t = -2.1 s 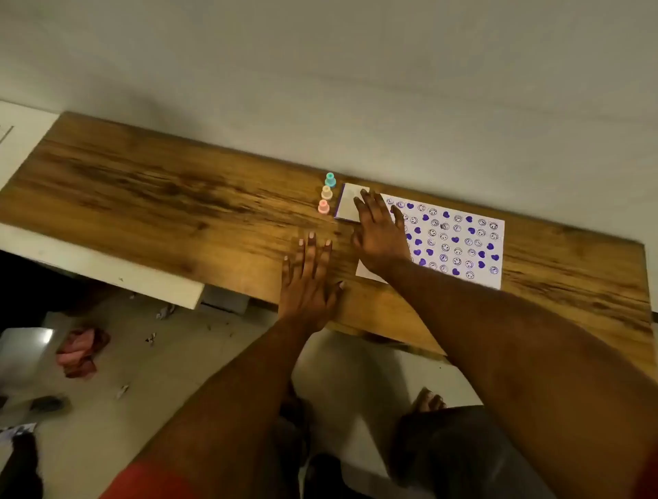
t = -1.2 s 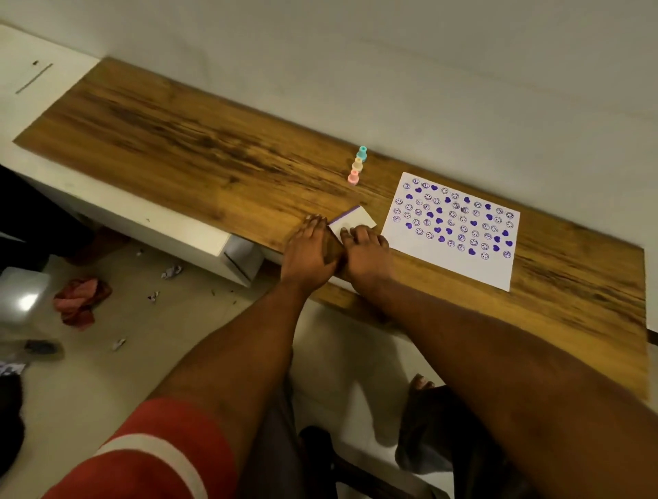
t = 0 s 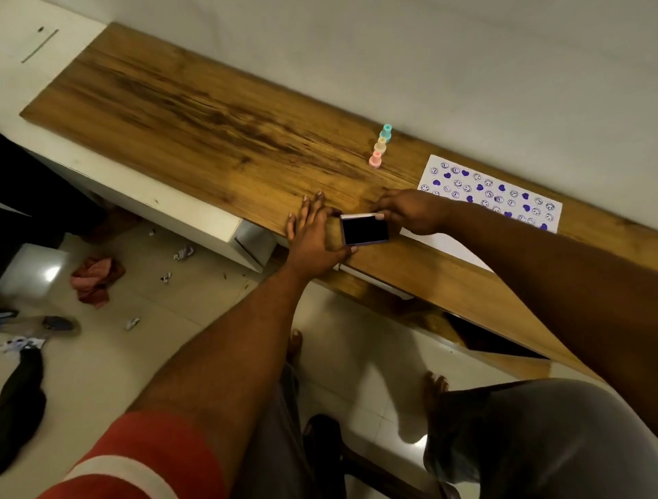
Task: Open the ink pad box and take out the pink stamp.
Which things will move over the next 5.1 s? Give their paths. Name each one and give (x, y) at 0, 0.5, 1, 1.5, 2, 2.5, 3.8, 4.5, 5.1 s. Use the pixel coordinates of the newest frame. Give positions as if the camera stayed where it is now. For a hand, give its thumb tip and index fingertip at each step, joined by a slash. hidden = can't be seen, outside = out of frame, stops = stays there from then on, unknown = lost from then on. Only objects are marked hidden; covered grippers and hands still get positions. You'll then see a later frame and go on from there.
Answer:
pink stamp: (375, 159) (375, 159) (375, 159) (366, 151) (380, 172) (384, 190) (323, 197) (340, 201) (375, 216)
left hand: (353, 247)/(336, 212) (354, 246)/(329, 205) (354, 247)/(329, 202) (311, 192)/(300, 188) (309, 193)/(299, 188) (308, 193)/(300, 188) (319, 209)/(313, 204) (325, 214)/(318, 208) (364, 251)/(356, 215)
right hand: (379, 215)/(371, 213) (373, 190)/(370, 190) (382, 158)/(384, 154) (365, 148)/(373, 147) (380, 155)/(380, 148) (377, 166)/(381, 166) (317, 195)/(319, 190) (336, 201)/(339, 195) (373, 220)/(375, 209)

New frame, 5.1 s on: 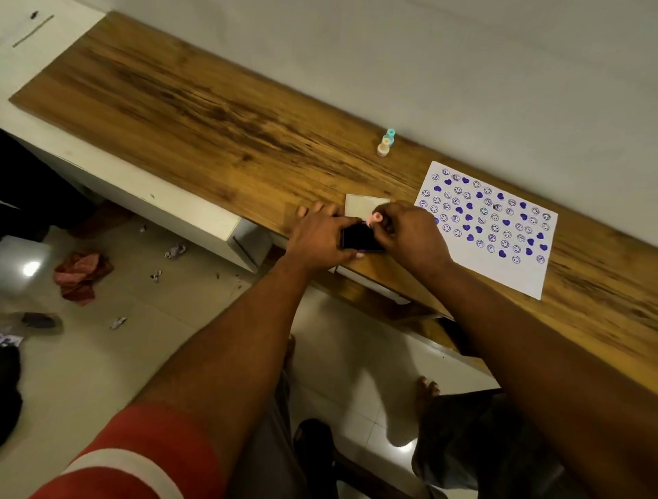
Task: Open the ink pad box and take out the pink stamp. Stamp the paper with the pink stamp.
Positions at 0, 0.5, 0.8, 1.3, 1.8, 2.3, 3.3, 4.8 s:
pink stamp: (376, 218) (374, 234) (394, 224) (564, 263) (545, 264) (535, 260) (586, 243) (323, 215)
left hand: (364, 253)/(356, 217) (366, 252)/(357, 218) (374, 253)/(367, 213) (519, 290)/(509, 253) (505, 289)/(495, 259) (505, 288)/(494, 258) (441, 247)/(436, 213) (328, 220)/(317, 208)
right hand: (375, 222)/(376, 211) (376, 231)/(377, 229) (392, 224)/(393, 220) (558, 266)/(562, 260) (543, 266)/(545, 260) (533, 265)/(534, 254) (582, 242)/(578, 244) (323, 209)/(323, 207)

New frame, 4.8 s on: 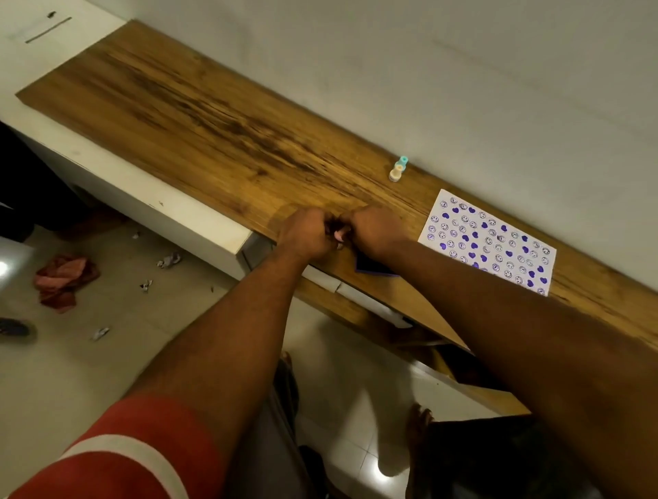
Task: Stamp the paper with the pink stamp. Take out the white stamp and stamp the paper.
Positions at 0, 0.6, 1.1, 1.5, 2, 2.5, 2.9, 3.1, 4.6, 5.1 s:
pink stamp: (340, 235) (340, 213) (340, 196) stops
white stamp: (396, 173) (396, 173) (396, 173) (396, 173) (398, 173) (422, 209) (355, 222) (343, 223) (375, 250) (368, 255)
left hand: (345, 240)/(333, 228) (344, 238)/(337, 223) (344, 235)/(326, 211) (346, 234)/(327, 212) (347, 235)/(327, 211) (348, 237)/(331, 211) (353, 240)/(343, 218) (341, 236)/(338, 222) (367, 271)/(365, 235) (370, 270)/(368, 237)
right hand: (341, 228)/(340, 227) (347, 235)/(336, 223) (339, 196)/(347, 191) (339, 194)/(346, 185) (407, 175)/(403, 164) (426, 212)/(429, 208) (355, 222)/(358, 219) (344, 223)/(348, 219) (378, 254)/(381, 244) (374, 262)/(376, 247)

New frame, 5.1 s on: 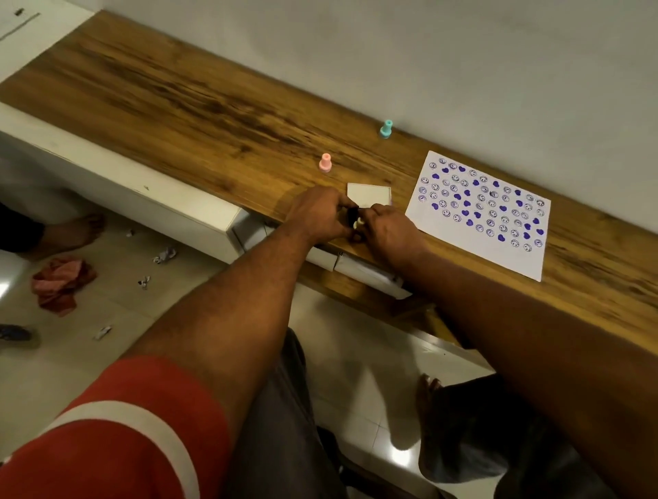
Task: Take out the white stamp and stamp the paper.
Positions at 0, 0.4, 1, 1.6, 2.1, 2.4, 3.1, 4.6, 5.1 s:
white stamp: (358, 223) (417, 205) (572, 259) (541, 240) (442, 198) (422, 197) (418, 201) (325, 199) (325, 204)
left hand: (360, 234)/(355, 203) (378, 232)/(372, 195) (518, 281)/(524, 246) (503, 256)/(490, 229) (426, 243)/(405, 215) (423, 239)/(400, 218) (424, 236)/(401, 225) (327, 213)/(318, 197) (327, 213)/(317, 193)
right hand: (363, 227)/(365, 212) (416, 206)/(415, 200) (570, 262)/(569, 262) (536, 242)/(539, 237) (439, 200)/(441, 193) (421, 197)/(423, 190) (416, 207)/(418, 198) (327, 200)/(325, 193) (325, 198)/(318, 193)

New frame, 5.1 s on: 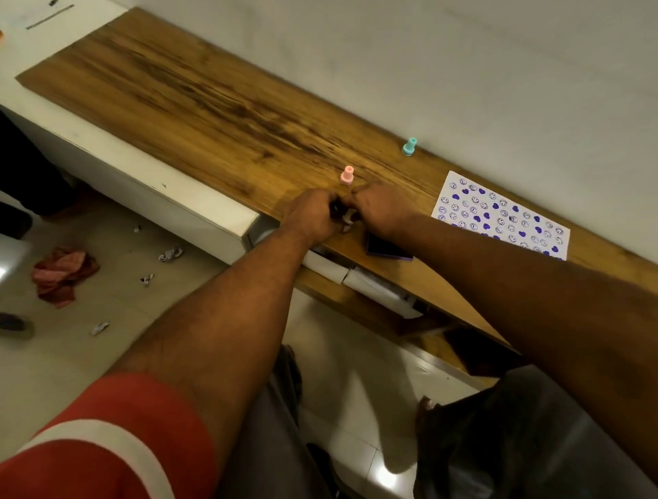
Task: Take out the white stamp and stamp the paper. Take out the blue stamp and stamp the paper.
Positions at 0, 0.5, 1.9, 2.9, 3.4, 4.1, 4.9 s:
white stamp: (349, 216) hidden (330, 192) stops
blue stamp: (410, 146) (410, 146) (401, 170) (365, 214) (390, 214) (411, 193) (466, 223)
blue stamp cap: hidden hidden hidden (361, 219) (348, 222) stops
left hand: (349, 225)/(340, 203) (349, 223)/(345, 205) (374, 190)/(357, 164) (371, 224)/(360, 205) (354, 225)/(341, 206) (382, 250)/(376, 216) (430, 261)/(423, 223)
right hand: (348, 210)/(342, 204) (352, 221)/(337, 206) (406, 164)/(406, 163) (371, 212)/(369, 208) (392, 216)/(389, 206) (412, 198)/(412, 189) (469, 225)/(470, 220)

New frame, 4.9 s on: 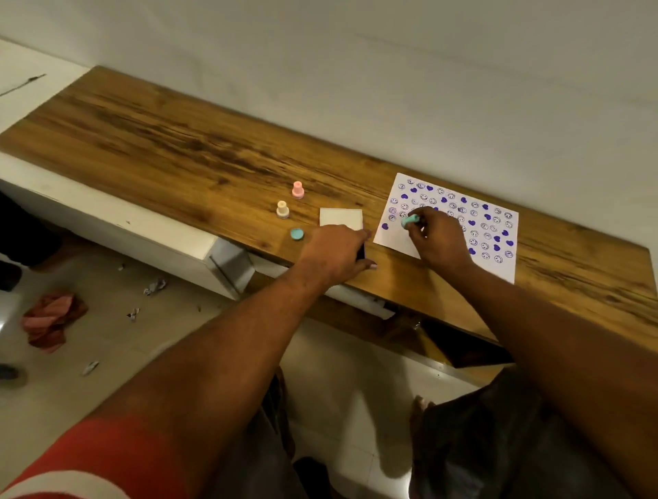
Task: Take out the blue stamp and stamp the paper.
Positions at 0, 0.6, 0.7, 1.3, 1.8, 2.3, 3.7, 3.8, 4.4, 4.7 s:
blue stamp: (409, 220) (401, 218) (403, 200) (398, 225) (420, 191) (307, 220) (295, 234) stops
left hand: (376, 260)/(367, 226) (404, 268)/(385, 237) (404, 269)/(386, 238) (405, 268)/(387, 238) (352, 233)/(336, 212) (297, 245)/(281, 223) (300, 239)/(293, 220) (301, 239)/(293, 220) (301, 238)/(292, 221) (299, 238)/(287, 217)
right hand: (408, 222)/(411, 217) (400, 219)/(403, 211) (404, 202)/(405, 195) (398, 226)/(400, 216) (418, 188)/(417, 191) (304, 223)/(308, 214) (299, 232)/(287, 223) (298, 232)/(287, 223) (305, 236)/(286, 210) (340, 219)/(342, 199)

